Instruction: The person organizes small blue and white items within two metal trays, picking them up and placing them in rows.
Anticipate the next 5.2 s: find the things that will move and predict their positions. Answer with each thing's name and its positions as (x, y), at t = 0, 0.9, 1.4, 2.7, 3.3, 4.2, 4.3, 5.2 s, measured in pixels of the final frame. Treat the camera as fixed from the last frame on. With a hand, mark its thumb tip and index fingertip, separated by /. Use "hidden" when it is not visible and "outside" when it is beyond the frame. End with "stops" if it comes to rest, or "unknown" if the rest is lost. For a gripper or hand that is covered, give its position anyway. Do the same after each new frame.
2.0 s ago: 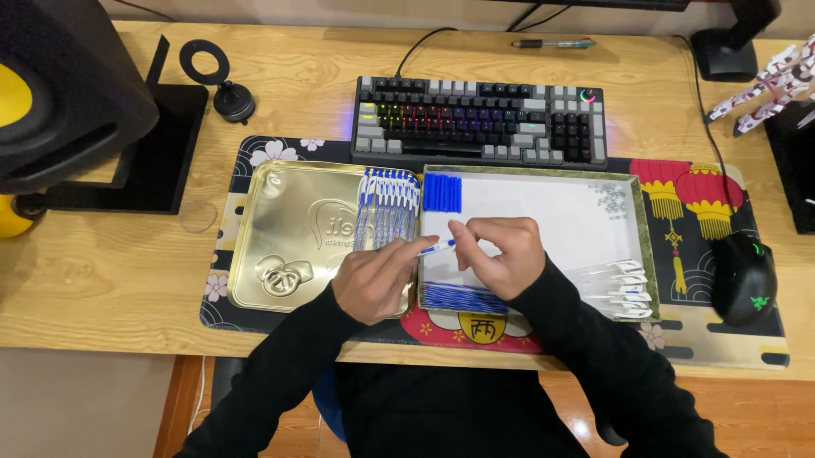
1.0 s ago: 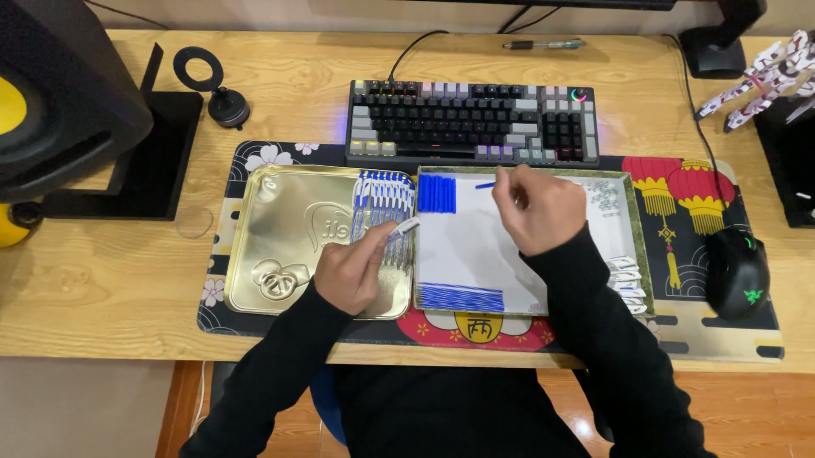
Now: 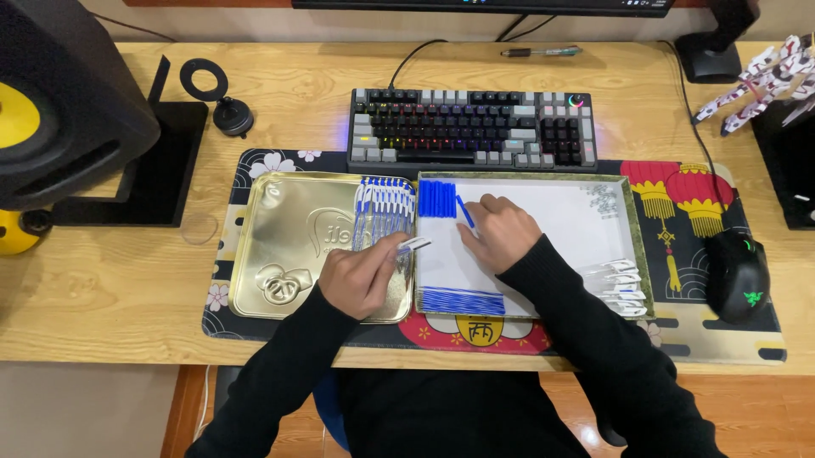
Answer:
clear pen barrel with white clip: (404, 247) (405, 251) (404, 251) (406, 251) (406, 251) (419, 251) (418, 250) (400, 229)
blue pen plunger: (465, 211) (456, 203) stops
left hand: (389, 254)/(407, 238) (391, 254)/(408, 237) (391, 255)/(408, 238) (393, 255)/(408, 239) (393, 254)/(409, 239) (396, 245)/(413, 245) (395, 243)/(412, 244) (379, 232)/(394, 224)
right hand: (460, 226)/(470, 212) (454, 230)/(456, 208) (454, 230)/(455, 207) (452, 231)/(456, 206) (454, 230)/(457, 209) (441, 255)/(429, 247) (442, 257)/(432, 249) (447, 242)/(428, 229)

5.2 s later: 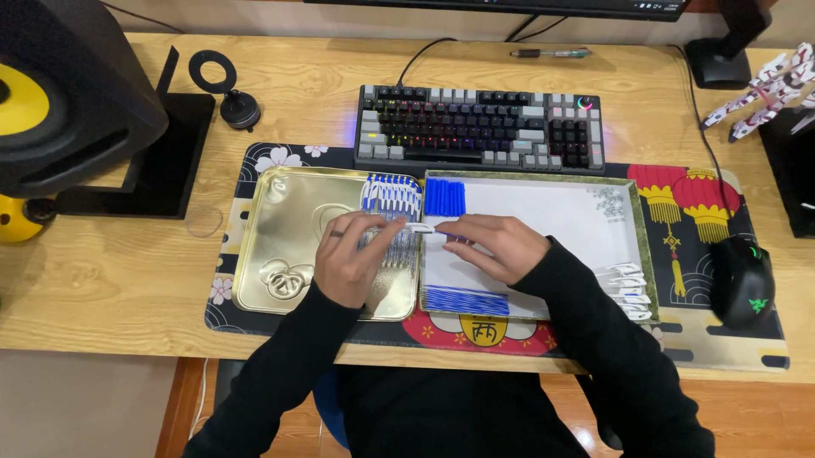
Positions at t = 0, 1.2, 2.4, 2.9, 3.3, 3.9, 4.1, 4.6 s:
clear pen barrel with white clip: (407, 228) (402, 221) (402, 217) (401, 218) (402, 218) (420, 238) (424, 248) (431, 255)
thin blue ink refill: hidden (449, 223) (441, 274) (445, 293) (446, 296) hidden hidden hidden
left hand: (386, 231)/(401, 223) (386, 229)/(398, 215) (390, 227)/(396, 214) (389, 226)/(396, 214) (390, 226)/(397, 215) (401, 241)/(412, 231) (404, 247)/(420, 238) (415, 255)/(426, 254)
right hand: (453, 242)/(435, 228) (464, 231)/(448, 212) (446, 274)/(446, 269) (438, 288)/(444, 286) (433, 289)/(436, 289) (452, 251)/(445, 240) (450, 256)/(441, 244) (448, 267)/(446, 263)

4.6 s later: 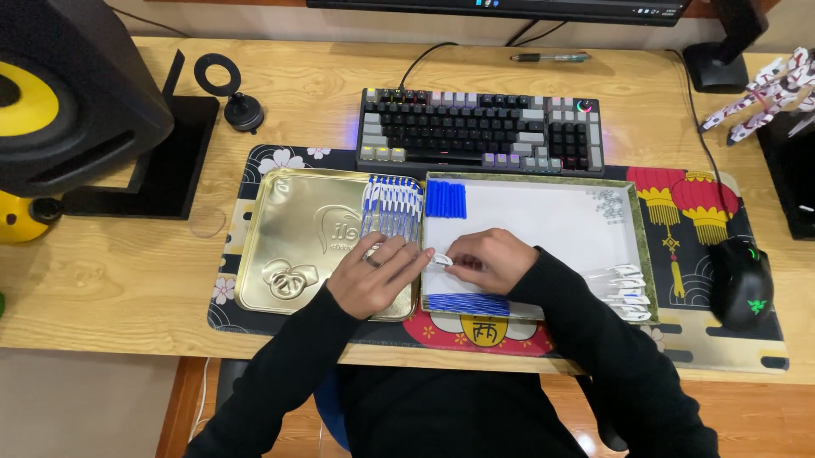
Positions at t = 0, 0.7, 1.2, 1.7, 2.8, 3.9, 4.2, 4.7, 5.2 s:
clear pen barrel with white clip: (433, 256) (425, 247) (434, 257) (434, 256) (450, 267) (605, 289) (605, 294) (604, 295) hidden
small metal pen spring: hidden (467, 241) (566, 255) (625, 191) hidden hidden hidden hidden hidden
left hand: (416, 255)/(427, 255) (404, 243)/(422, 242) (408, 248)/(430, 242) (407, 245)/(431, 242) (424, 268)/(431, 250) (408, 252)/(415, 249) stops
right hand: (450, 268)/(448, 264) (478, 236)/(467, 226) (581, 261)/(570, 251) (628, 198)/(636, 193) (491, 267)/(478, 263) (622, 299)/(621, 291) (624, 303)/(627, 294) (629, 310)/(639, 288) (594, 293)/(599, 253)

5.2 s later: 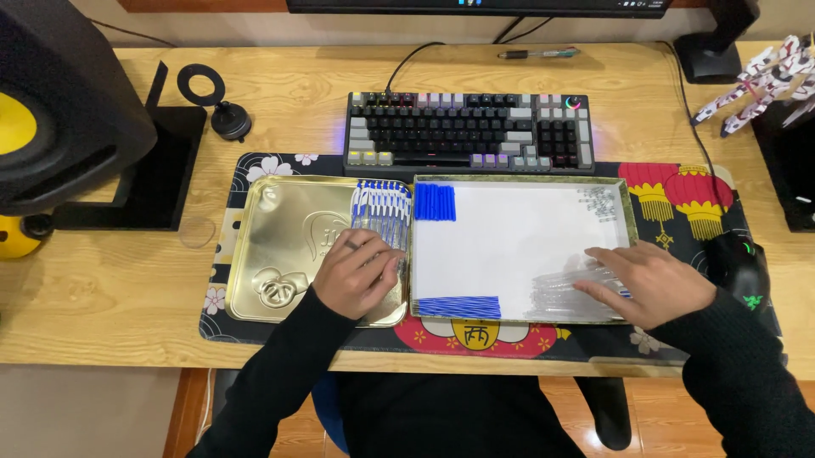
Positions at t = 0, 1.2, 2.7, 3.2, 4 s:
clear pen barrel with white clip: (358, 219) (355, 216) (336, 217) (320, 212) (397, 239)
blue pen plunger: hidden (355, 184) (345, 187) (335, 186) (421, 220)
left hand: (393, 258)/(401, 255) (376, 240)/(367, 215) (333, 226)/(333, 207) (320, 223)/(321, 207) (395, 251)/(409, 223)
right hand: (583, 294)/(589, 253) (476, 228)/(488, 230) (475, 232)/(479, 228) (471, 237)/(469, 220) (411, 299)/(403, 295)

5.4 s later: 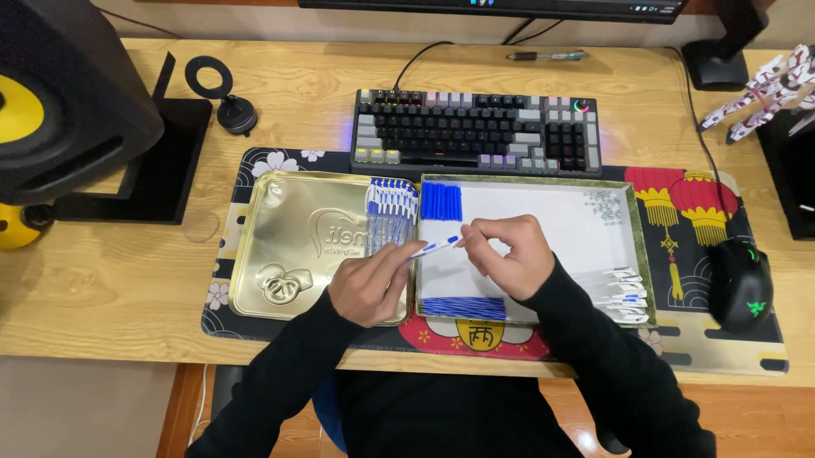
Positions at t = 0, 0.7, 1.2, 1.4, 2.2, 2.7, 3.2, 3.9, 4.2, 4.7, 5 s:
clear pen barrel with white clip: (419, 253) (410, 251) (406, 240) (409, 236) (421, 263) (404, 244) (399, 243) (404, 246) stops
blue pen plunger: (453, 239) (443, 235) (427, 217) (427, 214) (447, 254) (459, 229) (479, 182) (489, 201) (490, 202) (486, 198) (484, 198)
left hand: (405, 264)/(426, 240) (395, 261)/(414, 234) (406, 251)/(417, 223) (404, 250)/(412, 226) (414, 270)/(426, 251) (394, 255)/(404, 240) (392, 253)/(402, 235) (399, 257)/(406, 239) (398, 253)/(406, 235) (400, 250)/(413, 234) (401, 251)/(414, 234)
right hand: (463, 227)/(477, 269) (484, 210)/(482, 251) (411, 282)/(427, 293) (399, 294)/(416, 299) (443, 232)/(464, 279) (476, 208)/(482, 242) (492, 194)/(487, 177) (479, 233)/(483, 211) (478, 234)/(483, 212) (470, 231)/(481, 205) (466, 228)/(478, 205)

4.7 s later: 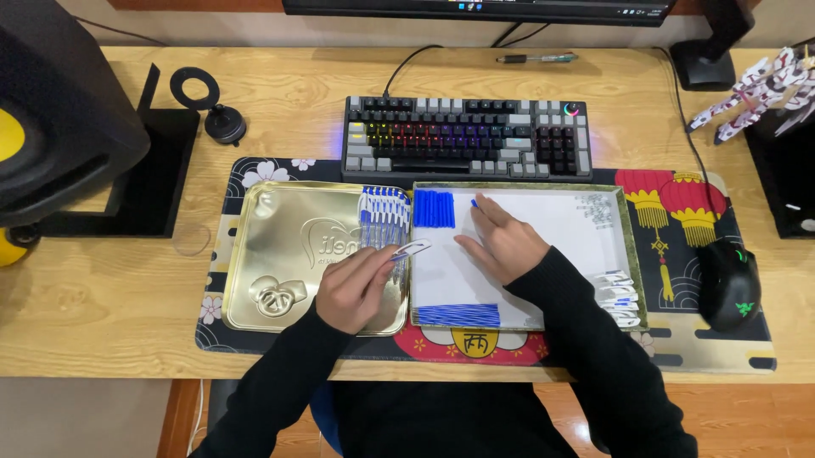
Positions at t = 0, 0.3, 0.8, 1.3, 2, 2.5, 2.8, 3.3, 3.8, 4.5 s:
blue pen plunger: (476, 206) (475, 206) (469, 221) (477, 207) (480, 208) (463, 221) (455, 221) stops
right hand: (461, 240)/(472, 212) (457, 237)/(469, 213) (461, 225)/(467, 223) (462, 233)/(469, 222) (469, 224)/(479, 217) (456, 232)/(463, 221) (453, 235)/(459, 225) (453, 239)/(456, 227) stops

